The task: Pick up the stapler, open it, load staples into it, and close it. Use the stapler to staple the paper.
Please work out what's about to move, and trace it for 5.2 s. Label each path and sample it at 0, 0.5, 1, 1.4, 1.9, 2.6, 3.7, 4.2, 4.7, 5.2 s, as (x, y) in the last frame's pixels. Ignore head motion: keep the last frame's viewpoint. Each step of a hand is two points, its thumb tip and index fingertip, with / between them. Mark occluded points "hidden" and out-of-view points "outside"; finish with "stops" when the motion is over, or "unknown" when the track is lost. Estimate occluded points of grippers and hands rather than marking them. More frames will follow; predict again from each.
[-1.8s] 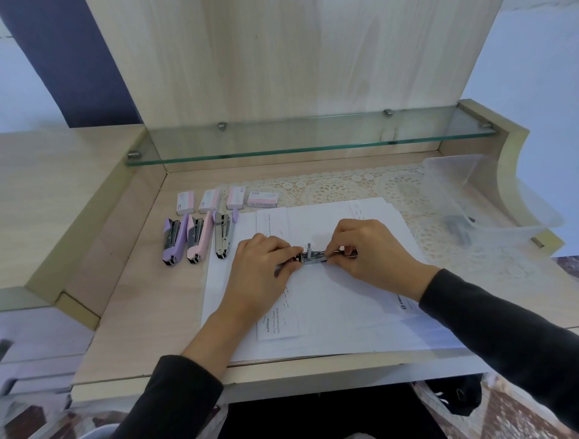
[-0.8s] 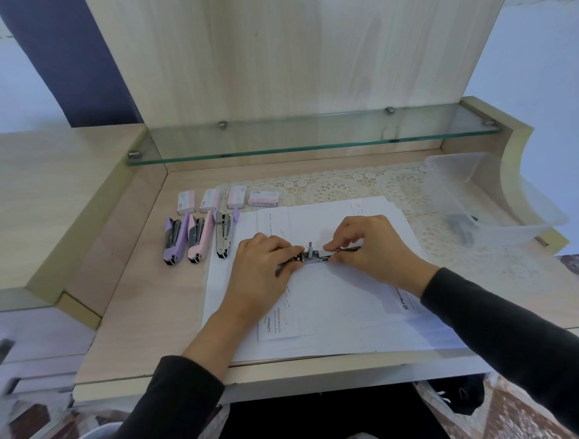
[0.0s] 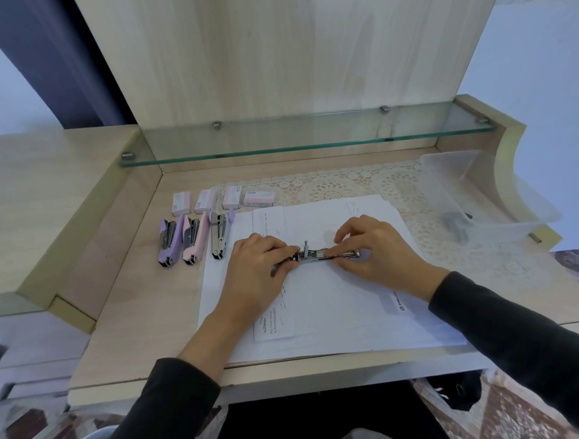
light blue stapler: (311, 255) (314, 254) (317, 253) (320, 254) (307, 255) (329, 250) (327, 254) (340, 231) (416, 232) (435, 229)
left hand: (298, 256)/(299, 248) (297, 256)/(298, 247) (290, 260)/(298, 239) (274, 263)/(312, 247) (281, 265)/(281, 234) (331, 252)/(325, 227) (319, 264)/(318, 250) (343, 246)/(336, 212) (344, 234)/(334, 220) (368, 247)/(348, 189)
right hand: (332, 262)/(324, 258) (351, 252)/(344, 247) (366, 237)/(355, 233) (343, 257)/(339, 244) (342, 257)/(340, 246) (336, 260)/(335, 243) (338, 259)/(337, 237) (386, 208)/(361, 187) (414, 210)/(416, 212) (419, 203)/(424, 232)

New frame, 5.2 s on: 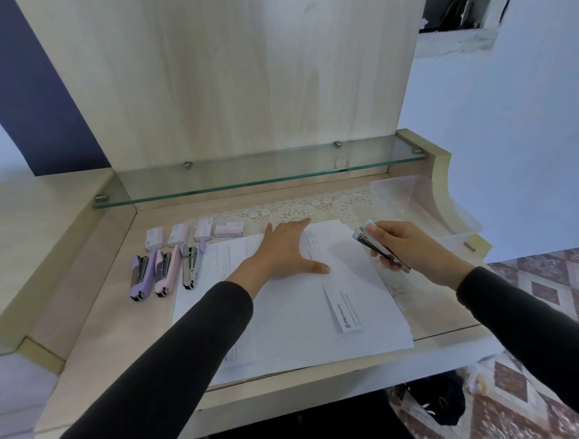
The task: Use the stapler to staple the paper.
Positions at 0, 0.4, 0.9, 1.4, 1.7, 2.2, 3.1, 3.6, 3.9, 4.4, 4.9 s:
light blue stapler: (379, 246) (348, 234) (334, 232) (338, 243) (337, 245) (338, 244) (341, 249) (340, 252) (355, 251) (345, 235) (342, 226)
folded printed paper sheet: (285, 299) (276, 307) (275, 288) (273, 289) (276, 290) (278, 289) (278, 291) (276, 290) (280, 284) (278, 293) (276, 294)
left hand: (329, 267)/(309, 215) (298, 226)/(297, 223) (313, 196)/(315, 195) (311, 201)/(314, 198) (315, 201)/(317, 200) (320, 203)/(323, 201) (319, 206)/(321, 203) (320, 206)/(325, 205) (318, 208)/(318, 206) (278, 235)/(279, 222) (183, 265)/(189, 263)
right hand: (364, 224)/(372, 249) (337, 232)/(334, 227) (313, 236)/(316, 229) (317, 253)/(320, 242) (317, 254)/(318, 245) (318, 254)/(338, 248) (322, 259)/(330, 246) (321, 263)/(333, 253) (343, 252)/(346, 251) (347, 238)/(346, 239) (349, 228)/(354, 220)

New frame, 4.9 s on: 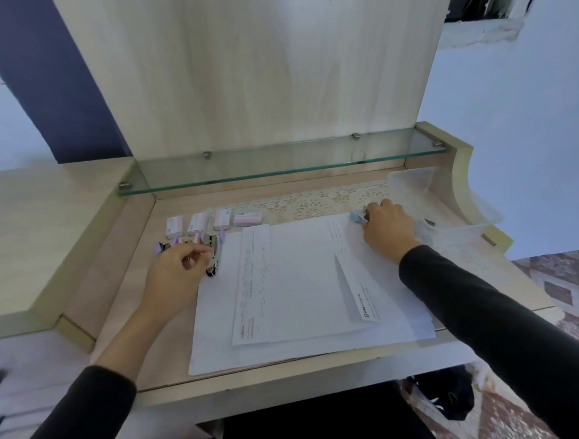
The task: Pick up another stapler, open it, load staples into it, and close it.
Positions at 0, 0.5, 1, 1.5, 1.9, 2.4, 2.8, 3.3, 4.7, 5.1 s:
light blue stapler: (361, 217) (373, 225) stops
lavender and chrome stapler: (213, 253) (213, 253) (210, 250) (217, 245) (262, 248) (290, 255) (302, 245) (303, 250) (304, 266) (308, 267)
left hand: (204, 252)/(210, 250) (181, 250)/(184, 262) (207, 245)/(191, 272) (214, 251)/(203, 270) (263, 261)/(251, 258) (293, 266)/(279, 255) (307, 251)/(298, 227) (306, 237)/(306, 236) (296, 280)/(311, 268) (298, 271)/(320, 261)
right hand: (368, 220)/(372, 212) (323, 252)/(318, 236) (325, 256)/(318, 242) (325, 256)/(320, 243) (324, 250)/(321, 243) (314, 238)/(308, 242) (304, 245)/(306, 239) (302, 248)/(306, 245) (328, 269)/(322, 258) (326, 270)/(326, 262)

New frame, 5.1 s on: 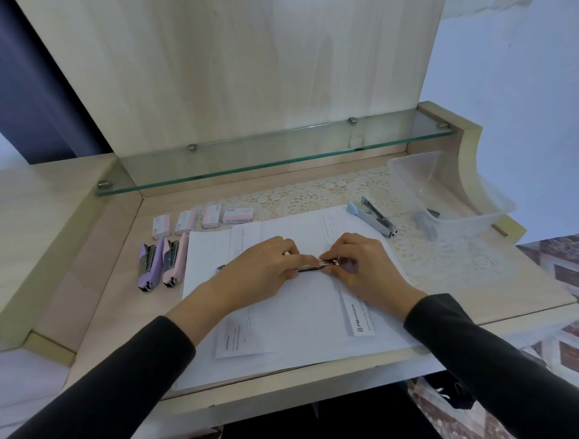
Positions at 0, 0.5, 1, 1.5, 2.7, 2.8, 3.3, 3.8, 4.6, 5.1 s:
lavender and chrome stapler: (303, 265) (310, 266) (312, 264) (290, 270) (250, 283) (248, 283) (258, 279) (274, 280) (277, 276) (246, 281)
strip of staples: hidden hidden hidden hidden (296, 267) (294, 267) (307, 262) (395, 186) (431, 179) (437, 214)
left hand: (292, 271)/(315, 260) (294, 270)/(305, 259) (298, 256)/(303, 245) (274, 270)/(273, 258) (269, 277)/(271, 265) (269, 277)/(271, 266) (269, 278)/(270, 265) (269, 277)/(269, 262) (270, 277)/(269, 263) (274, 272)/(274, 264)
right hand: (322, 269)/(321, 260) (323, 268)/(323, 259) (325, 267)/(325, 259) (327, 266)/(322, 252) (302, 262)/(300, 268) (296, 263)/(299, 268) (313, 258)/(315, 264) (404, 182)/(409, 180) (435, 178)/(431, 177) (314, 267)/(307, 246)

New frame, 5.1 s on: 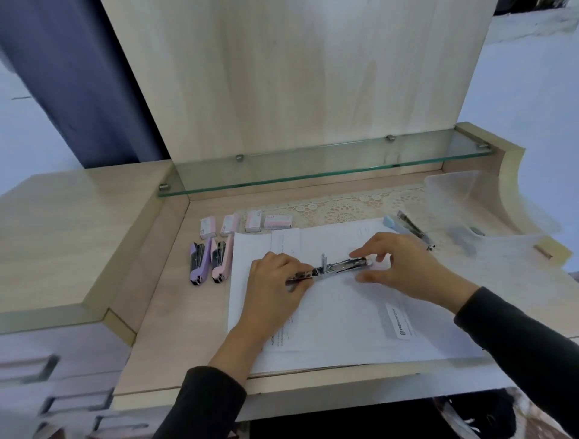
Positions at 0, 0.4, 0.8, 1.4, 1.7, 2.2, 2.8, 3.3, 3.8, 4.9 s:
lavender and chrome stapler: (323, 270) (322, 268) (330, 267) (337, 259) (339, 257) (322, 268) (322, 268) (316, 270) stops
pink and white staple box: (278, 222) (278, 222) (278, 222) (278, 222) (280, 221) (294, 247) (298, 249) (299, 249) (306, 249) (306, 250)
left hand: (314, 276)/(313, 268) (313, 276)/(313, 269) (308, 269)/(312, 266) (279, 226)/(276, 202) (284, 224)/(277, 209) (298, 256)/(295, 238) (305, 256)/(298, 235) stops
right hand: (352, 274)/(346, 254) (352, 270)/(345, 244) (352, 269)/(345, 259) (347, 271)/(342, 261) (348, 271)/(343, 262) (353, 246)/(350, 253) (310, 241)/(317, 232) (347, 263)/(338, 257) (324, 239)/(328, 234) (336, 239)/(328, 239)

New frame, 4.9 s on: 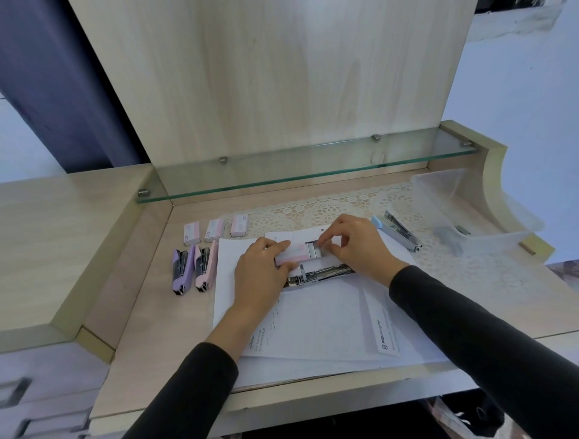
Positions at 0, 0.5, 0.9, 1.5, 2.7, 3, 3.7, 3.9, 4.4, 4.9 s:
pink and white staple box: (294, 253) (294, 254) (294, 254) (295, 254) (296, 253) (282, 236) (288, 232) (289, 236) (290, 235) (261, 221)
left hand: (292, 257)/(286, 236) (291, 257)/(287, 236) (291, 257)/(287, 237) (291, 257)/(288, 237) (293, 256)/(287, 237) (280, 240)/(272, 222) (289, 237)/(284, 218) (291, 241)/(286, 220) (295, 240)/(288, 220) (264, 220)/(258, 208)
right hand: (324, 241)/(315, 242) (320, 249)/(313, 244) (317, 246)/(313, 238) (318, 246)/(320, 247) (330, 240)/(329, 236) (340, 240)/(345, 235) (313, 230)/(317, 232) (309, 236)/(314, 236) (309, 234)/(307, 233) (331, 230)/(327, 223)

